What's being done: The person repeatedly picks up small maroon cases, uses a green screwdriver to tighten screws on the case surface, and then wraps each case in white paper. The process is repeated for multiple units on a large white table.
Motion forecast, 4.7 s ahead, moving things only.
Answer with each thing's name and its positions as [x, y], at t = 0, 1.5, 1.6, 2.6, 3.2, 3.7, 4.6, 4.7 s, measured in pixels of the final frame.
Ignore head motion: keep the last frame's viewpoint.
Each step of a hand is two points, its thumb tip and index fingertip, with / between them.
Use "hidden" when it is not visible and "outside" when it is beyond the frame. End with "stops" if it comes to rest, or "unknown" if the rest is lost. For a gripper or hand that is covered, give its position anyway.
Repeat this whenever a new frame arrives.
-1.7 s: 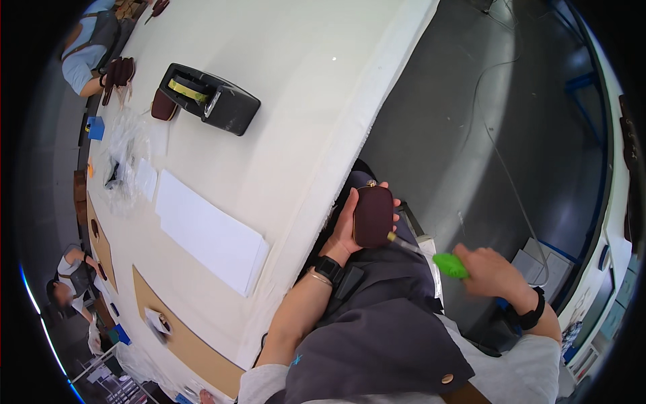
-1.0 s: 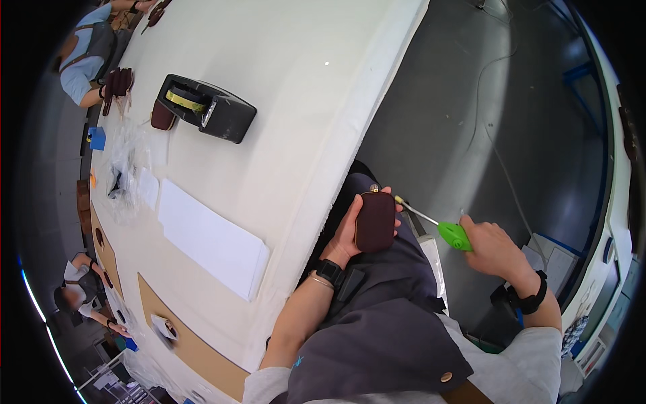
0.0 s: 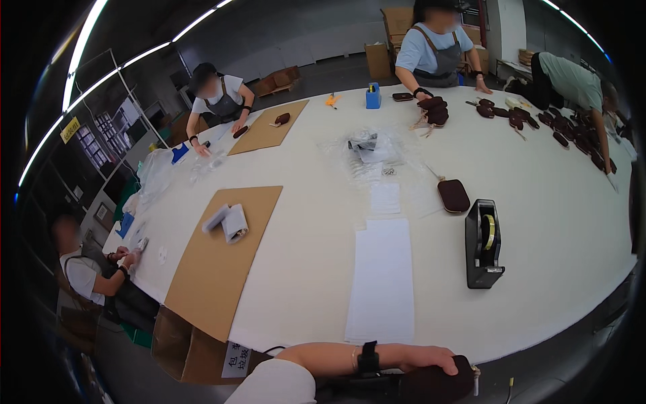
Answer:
maroon zippered case: [439, 382] [433, 203] [435, 209] [463, 391] [452, 393] [445, 391] [422, 390] [421, 388]
green air blow gun: hidden [465, 382] [466, 382] outside outside outside outside outside
left hand: [449, 369]/[459, 373] [432, 187]/[449, 189] [428, 190]/[449, 193] [470, 380]/[485, 393] [459, 389]/[474, 393] [456, 383]/[469, 386] [443, 367]/[452, 378] [443, 368]/[451, 379]

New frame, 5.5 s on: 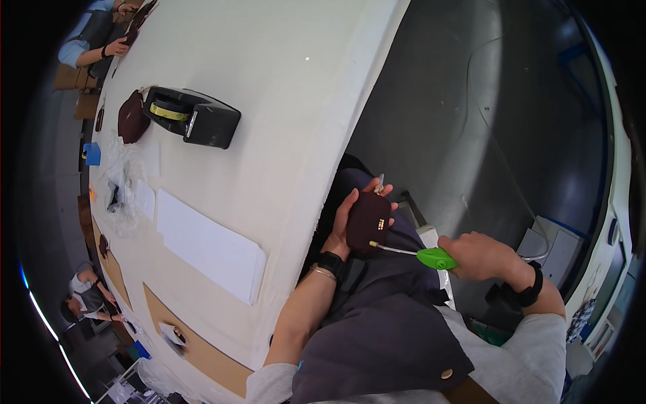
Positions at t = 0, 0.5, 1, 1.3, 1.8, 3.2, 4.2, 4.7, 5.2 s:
green air blow gun: [436, 259] [442, 244] [448, 260] [447, 235] [451, 236] [452, 261] [441, 248] [451, 237] [441, 251]
left hand: [353, 188]/[378, 180] [348, 188]/[373, 179] [352, 192]/[374, 179] [360, 195]/[380, 180] [360, 195]/[378, 178] [350, 194]/[373, 168] [356, 202]/[376, 178] [355, 202]/[376, 178] [362, 198]/[377, 175]
right hand: [456, 261]/[452, 245] [458, 250]/[456, 234] [464, 263]/[461, 248] [458, 248]/[457, 233] [458, 247]/[459, 232] [461, 261]/[459, 245] [458, 261]/[452, 244] [464, 250]/[459, 234] [453, 262]/[450, 245]

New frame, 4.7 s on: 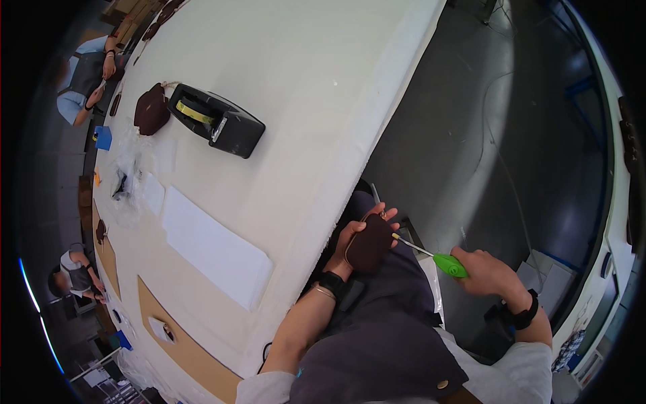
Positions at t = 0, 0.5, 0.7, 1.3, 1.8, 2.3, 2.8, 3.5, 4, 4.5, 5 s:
maroon zippered case: [369, 243] [373, 238] [384, 244] [208, 248] [217, 255] [229, 248] [224, 248] [226, 243] [226, 243] [225, 246] [219, 250]
green air blow gun: [449, 265] [440, 276] [468, 228] [284, 44] [294, 65] stops
white tissue paper sheet: [216, 246] [216, 246] [216, 246] [216, 246] [216, 246] [225, 233] [191, 252] [222, 243] [225, 244] stops
left hand: [361, 224]/[384, 203] [368, 221]/[384, 201] [384, 225]/[405, 205] [216, 267]/[193, 245] [232, 273]/[202, 253] [249, 266]/[216, 243] [241, 270]/[215, 261] [227, 271]/[222, 271] [244, 267]/[232, 260] [247, 298]/[233, 287] [247, 287]/[243, 284]
right hand: [459, 277]/[456, 263] [449, 288]/[447, 272] [471, 241]/[473, 222] [310, 59]/[301, 32] [267, 176]/[247, 166] [201, 198]/[194, 196] [195, 229]/[176, 212] [271, 249]/[261, 256] [268, 255]/[259, 256] [247, 257]/[237, 257] [241, 263]/[235, 260]

